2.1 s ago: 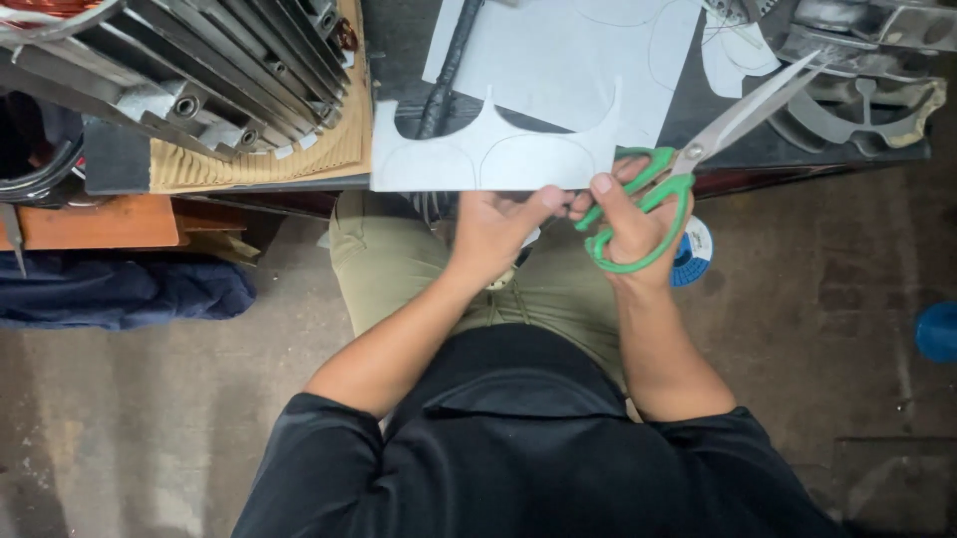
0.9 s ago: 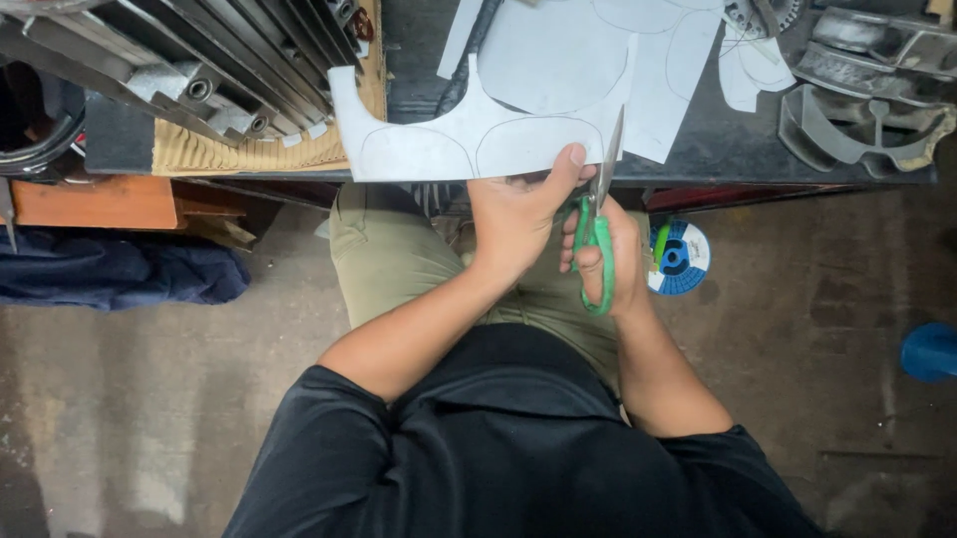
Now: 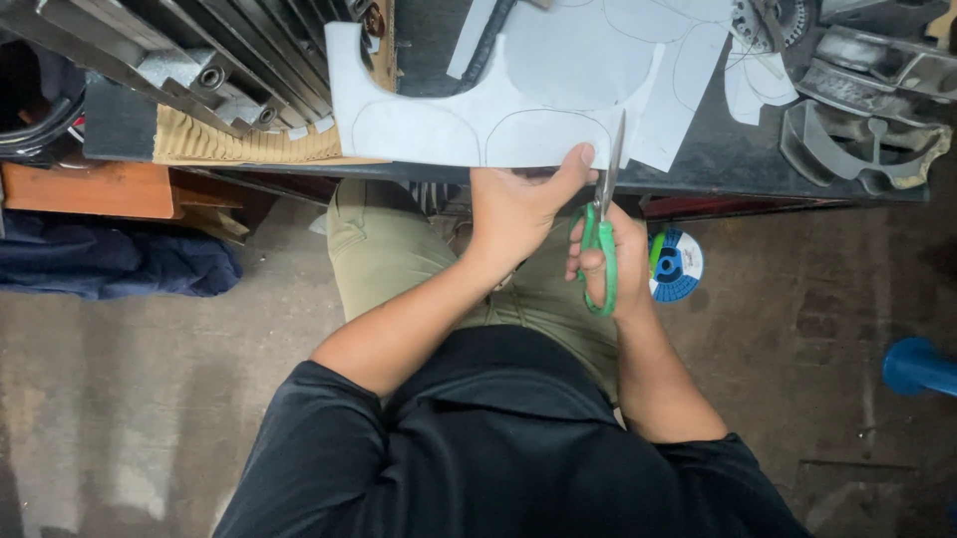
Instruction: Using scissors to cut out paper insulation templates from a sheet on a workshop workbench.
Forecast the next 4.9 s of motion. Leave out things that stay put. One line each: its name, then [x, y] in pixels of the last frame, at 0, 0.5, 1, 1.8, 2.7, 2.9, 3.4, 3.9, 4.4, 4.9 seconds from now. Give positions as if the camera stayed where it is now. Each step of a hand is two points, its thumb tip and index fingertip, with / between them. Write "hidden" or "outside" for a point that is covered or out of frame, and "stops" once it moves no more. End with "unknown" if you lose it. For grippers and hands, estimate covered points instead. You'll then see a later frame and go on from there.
scalloped white paper strip: [486, 120] [493, 129] [494, 105] [520, 80] [560, 65] [560, 65] [592, 71] [589, 78] [584, 81] [613, 88]
left hand: [590, 152]/[567, 127] [598, 168]/[564, 134] [600, 152]/[581, 133] [600, 158]/[595, 163] [596, 148]/[593, 142] [596, 142]/[593, 137] [595, 162]/[582, 174] [601, 163]/[581, 185] [600, 138]/[593, 150] [598, 147]/[596, 150]
right hand: [587, 263]/[572, 245] [598, 264]/[571, 240] [588, 260]/[570, 249] [605, 245]/[577, 232] [587, 251]/[581, 256] [582, 249]/[580, 260] [592, 251]/[578, 247] [597, 251]/[577, 241] [587, 250]/[575, 252] [596, 258]/[574, 240]

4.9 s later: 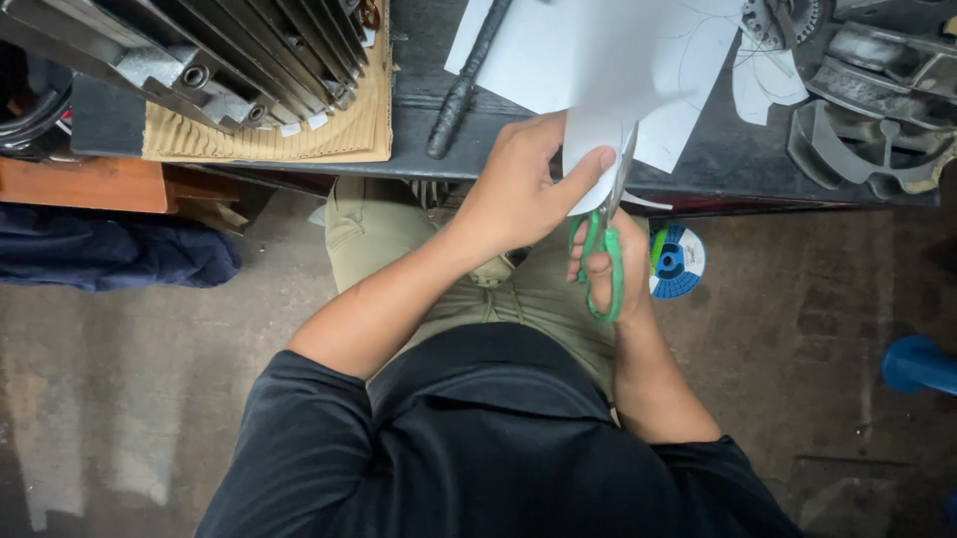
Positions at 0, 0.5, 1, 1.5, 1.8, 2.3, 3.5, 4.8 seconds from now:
scalloped white paper strip: [616, 90] [606, 86] [606, 83] [618, 91] [629, 108] [631, 106] [639, 130] [650, 158]
left hand: [600, 151]/[597, 153] [584, 135]/[586, 160] [591, 128]/[601, 133] [603, 139]/[605, 153] [596, 149]/[588, 169] [597, 147]/[595, 167] [589, 162]/[550, 180] [571, 174]/[557, 187]
right hand: [595, 263]/[574, 242] [583, 252]/[576, 249] [577, 249]/[573, 258] [583, 241]/[573, 241] [589, 234]/[576, 241] [587, 239]/[577, 246] [576, 256]/[588, 261] [573, 242]/[577, 256]

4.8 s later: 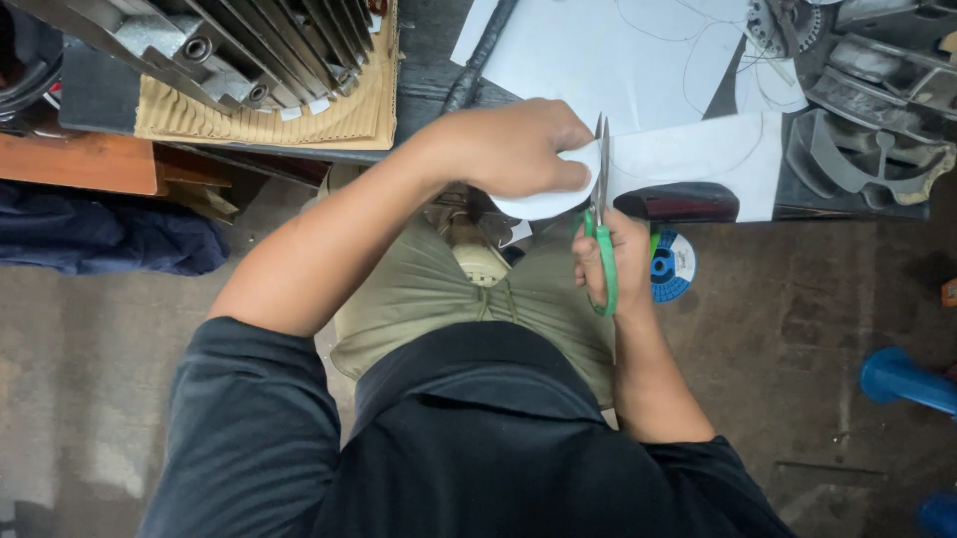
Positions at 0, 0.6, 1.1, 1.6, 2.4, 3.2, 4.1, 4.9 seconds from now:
green-handled scissors: [600, 212] [619, 156] [640, 178] [660, 267] [690, 288] [719, 178] [607, 242] [619, 234]
scalloped white paper strip: [650, 161] [678, 121] [685, 161] [685, 161] [685, 161] [635, 225] [616, 139] [634, 137]
half-oval white paper cutout: [546, 194] [570, 106] [623, 53] [784, 89] [759, 102] stops
left hand: [577, 171]/[561, 184] [601, 97]/[575, 79] [650, 40]/[638, 35] [759, 109]/[780, 54] [710, 211]/[722, 145] [638, 248]/[629, 230] [599, 161]/[579, 153] [618, 158]/[596, 150]
right hand: [577, 240]/[578, 255] [593, 172]/[596, 197] [651, 196]/[605, 216] [672, 289]/[632, 302] [703, 325]/[648, 317] [651, 203]/[685, 206] [591, 285]/[570, 268] [594, 278]/[577, 267]

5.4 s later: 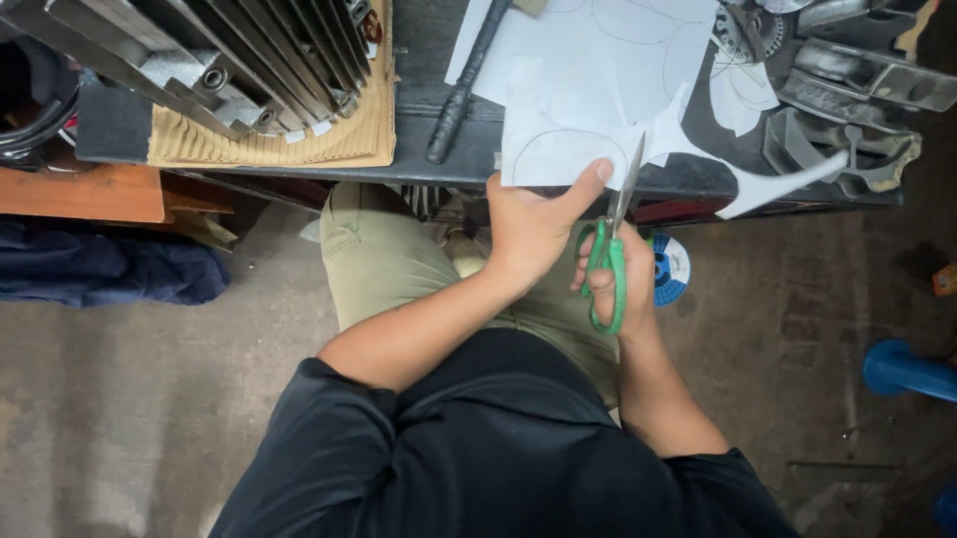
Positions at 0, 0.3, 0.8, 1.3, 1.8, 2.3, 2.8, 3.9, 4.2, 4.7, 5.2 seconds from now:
green-handled scissors: [615, 226] [619, 228] [616, 229] [608, 231] [608, 234] [605, 236] [602, 239] [598, 232] [594, 233] [587, 233] [590, 226]
scalloped white paper strip: [643, 142] [651, 147] [655, 148] [646, 154] [641, 161] [637, 166] [628, 172] [619, 165] [619, 100] [619, 108] [622, 122]
left hand: [608, 167]/[568, 149] [615, 182]/[576, 156] [609, 182]/[573, 159] [592, 167]/[570, 162] [593, 159]/[570, 163] [588, 165]/[565, 171] [593, 154]/[565, 152] [581, 166]/[577, 169] [582, 167]/[577, 171] [590, 143]/[599, 147] [587, 158]/[586, 161]
right hand: [596, 282]/[579, 256] [604, 290]/[582, 250] [600, 282]/[582, 265] [589, 280]/[579, 271] [585, 289]/[581, 269] [585, 273]/[580, 271] [583, 268]/[585, 282] [577, 255]/[572, 270] [573, 256]/[571, 275] [574, 262]/[564, 263] [577, 254]/[559, 260]

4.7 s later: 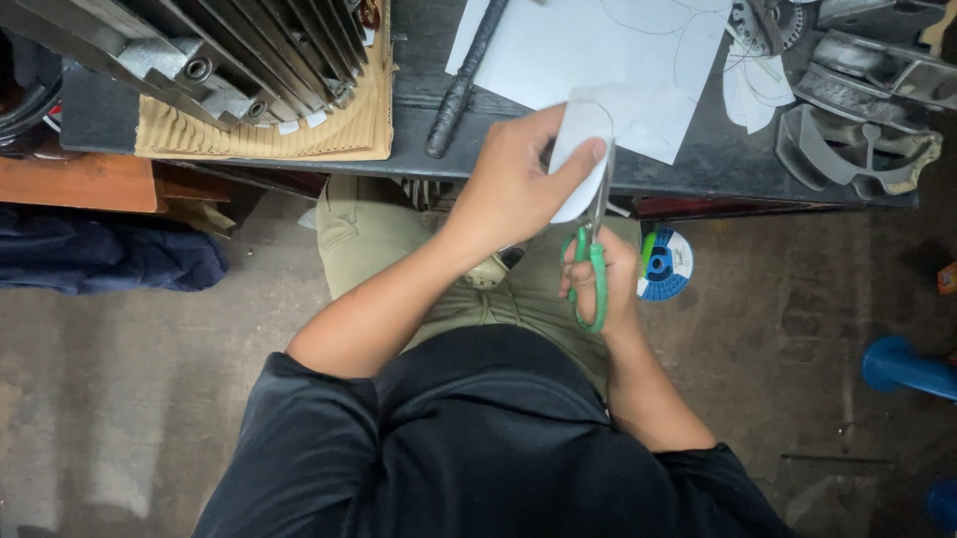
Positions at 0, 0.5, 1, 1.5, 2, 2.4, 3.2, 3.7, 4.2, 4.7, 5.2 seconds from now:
green-handled scissors: [592, 233] [595, 227] [593, 229] [598, 227] [596, 225] [594, 232] [592, 237] [589, 240] [583, 244] [599, 237] [616, 272]
scalloped white paper strip: [631, 108] [634, 123] [636, 126] [635, 156] [636, 167] [629, 177] [618, 196] [609, 202] [594, 201] [618, 230] [589, 250]
half-oval white paper cutout: hidden hidden hidden hidden hidden hidden [554, 213] [545, 213] [531, 211] [547, 204] [718, 109]
left hand: [598, 143]/[607, 146] [595, 158]/[594, 160] [597, 159]/[596, 163] [588, 174]/[580, 189] [586, 185]/[572, 202] [583, 190]/[567, 203] [569, 205]/[551, 214] [566, 212]/[545, 219] [554, 214]/[528, 217] [570, 204]/[548, 211] [737, 112]/[745, 50]
right hand: [577, 264]/[568, 263] [581, 257]/[562, 260] [572, 260]/[566, 268] [579, 273]/[571, 257] [586, 270]/[565, 262] [573, 275]/[566, 265] [581, 282]/[568, 264] [572, 283]/[567, 272] [561, 282]/[563, 281] [580, 268]/[575, 276] [593, 287]/[624, 297]

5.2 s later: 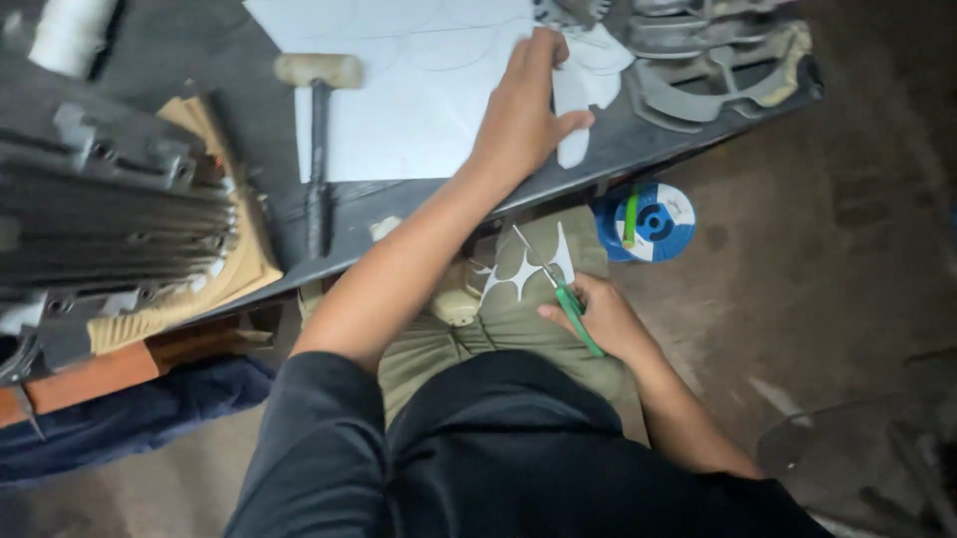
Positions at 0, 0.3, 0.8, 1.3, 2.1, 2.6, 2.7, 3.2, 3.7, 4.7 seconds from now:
green-handled scissors: [559, 288] [574, 293] [767, 280] [645, 278] [616, 299] [548, 297] [577, 302] [559, 343] [534, 336] [540, 328]
scalloped white paper strip: [526, 275] [550, 274] [688, 252] hidden hidden hidden hidden hidden hidden hidden
half-oval white paper cutout: [571, 120] [604, 101] stops
large white sheet with traced outlines: [411, 82] [411, 82] [411, 82] [430, 165] [510, 203] [424, 187] [418, 181] [458, 176] [466, 189] [468, 190]
mallet with black handle: [318, 131] [318, 131] [318, 131] [360, 142] [291, 103] [282, 183] stops
left hand: [592, 114]/[559, 67] [611, 162]/[599, 133] [602, 179]/[581, 106] [462, 288]/[466, 281] [353, 151]/[308, 120] [414, 287]/[422, 297] [407, 274]/[414, 285] [479, 258]/[472, 242] [474, 266]/[459, 248] [474, 267]/[462, 248]
right hand: [541, 309]/[574, 310] [558, 310]/[574, 311] [786, 267]/[755, 273] [621, 286]/[628, 300] [559, 284]/[577, 292] [525, 313]/[520, 308] [557, 321]/[545, 312] [546, 372]/[549, 361] [523, 361]/[540, 363] [526, 360]/[544, 351]

